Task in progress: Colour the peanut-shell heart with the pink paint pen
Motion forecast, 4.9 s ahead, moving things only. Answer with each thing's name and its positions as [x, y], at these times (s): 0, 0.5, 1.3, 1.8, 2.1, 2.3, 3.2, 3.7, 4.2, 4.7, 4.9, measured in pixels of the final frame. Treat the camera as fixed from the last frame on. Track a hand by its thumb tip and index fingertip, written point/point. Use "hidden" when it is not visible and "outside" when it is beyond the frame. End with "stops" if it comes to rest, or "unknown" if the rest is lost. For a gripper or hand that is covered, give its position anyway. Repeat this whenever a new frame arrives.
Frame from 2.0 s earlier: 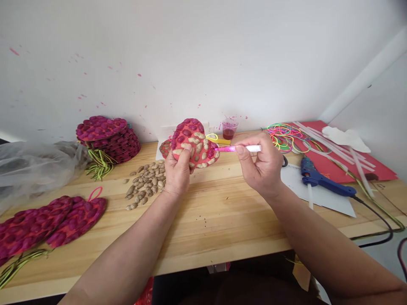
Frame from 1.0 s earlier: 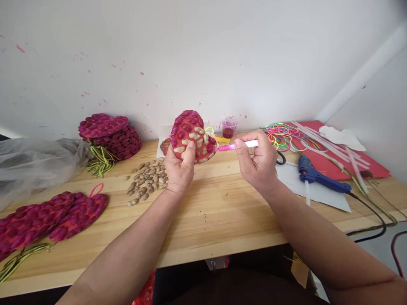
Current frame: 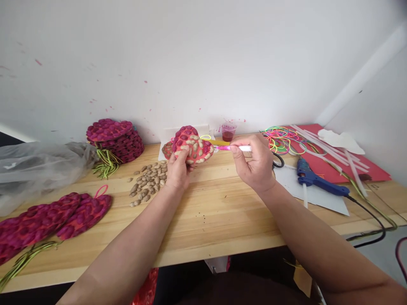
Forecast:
pink and white paint pen: [232, 148] [239, 145] [244, 139] [240, 143] [249, 121] [240, 119] [234, 122] [239, 118] [242, 121] [229, 144] [229, 144]
left hand: [192, 145]/[185, 153] [204, 147]/[195, 147] [194, 144]/[191, 148] [195, 149]/[192, 153] [196, 149]/[194, 157] [197, 150]/[194, 157] [196, 150]/[194, 157] [196, 149]/[193, 157] [197, 150]/[193, 159] stops
right hand: [233, 147]/[233, 150] [238, 144]/[239, 146] [248, 136]/[248, 139] [243, 138]/[245, 142] [252, 113]/[254, 121] [239, 112]/[241, 117] [231, 120]/[233, 124] [239, 113]/[240, 118] [247, 111]/[247, 121] [230, 142]/[229, 144] [230, 142]/[229, 144]

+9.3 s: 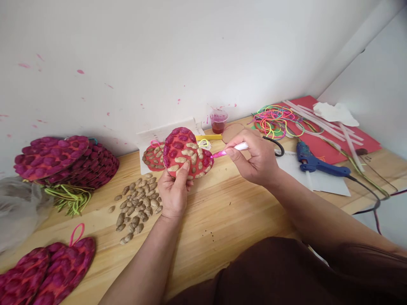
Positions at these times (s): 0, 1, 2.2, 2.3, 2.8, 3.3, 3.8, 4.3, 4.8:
pink and white paint pen: [230, 151] [233, 146] [235, 144] [234, 145] [236, 144] [235, 145] [236, 147] [238, 147] [239, 145]
right hand: [224, 151]/[228, 152] [232, 145]/[234, 147] [235, 141]/[236, 143] [234, 142]/[235, 144] [236, 140]/[237, 142] [234, 146]/[235, 146] [236, 147]/[236, 148] [239, 146]/[237, 145] [240, 146]/[238, 144]

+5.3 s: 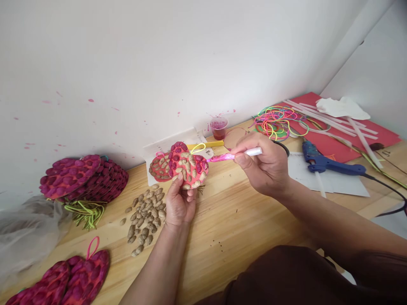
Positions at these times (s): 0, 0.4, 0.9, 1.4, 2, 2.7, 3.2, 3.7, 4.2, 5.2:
right hand: [236, 157]/[234, 155] [235, 157]/[234, 157] [235, 157]/[234, 157] [234, 160]/[234, 158] [233, 160]/[234, 159] [232, 159]/[234, 157] [232, 158]/[235, 157] [229, 163]/[232, 163] [235, 153]/[236, 154] [236, 155]/[236, 156]

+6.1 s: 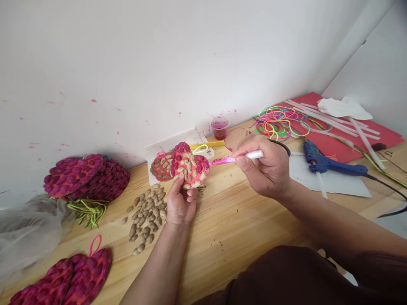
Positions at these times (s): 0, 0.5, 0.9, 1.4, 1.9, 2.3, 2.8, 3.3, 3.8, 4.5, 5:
pink and white paint pen: [235, 158] [228, 170] [224, 175] [225, 171] [227, 166] [226, 167] [227, 166] [222, 170] [223, 166] [220, 173] [226, 163]
left hand: [186, 170]/[183, 179] [184, 169]/[181, 178] [184, 170]/[180, 179] [184, 170]/[180, 179] [185, 171]/[181, 177] [184, 171]/[181, 177] [183, 170]/[181, 177] [186, 169]/[184, 177] [188, 170]/[189, 181] [196, 175]/[190, 191] [197, 174]/[192, 188]
right hand: [235, 160]/[235, 159] [224, 174]/[224, 175] [221, 181]/[221, 183] [223, 174]/[224, 175] [224, 169]/[226, 170] [224, 170]/[225, 170] [225, 171]/[225, 171] [221, 171]/[222, 172] [221, 168]/[222, 170] [219, 173]/[221, 176] [224, 163]/[225, 165]

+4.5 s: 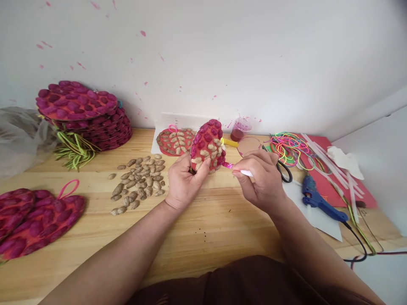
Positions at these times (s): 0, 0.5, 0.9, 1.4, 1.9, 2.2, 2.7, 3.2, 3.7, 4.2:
peanut-shell heart with yellow loop: [208, 147] [207, 148] [206, 146] [206, 146] [206, 147] [205, 149] [207, 156] stops
pink and white paint pen: [237, 169] [247, 162] [268, 120] [247, 121] [255, 119] [266, 141] [245, 171] [237, 174] [236, 176] [242, 171]
left hand: [210, 162]/[198, 175] [210, 162]/[200, 173] [205, 158]/[199, 169] [205, 157]/[198, 169] [202, 155]/[197, 166] [202, 156]/[193, 169] [204, 160]/[193, 172] stops
right hand: [235, 169]/[236, 173] [245, 162]/[245, 164] [272, 114]/[271, 118] [245, 118]/[247, 122] [255, 113]/[256, 116] [272, 132]/[269, 138] [245, 169]/[244, 171] [236, 173]/[237, 176] [236, 176]/[236, 178] [239, 171]/[239, 174]

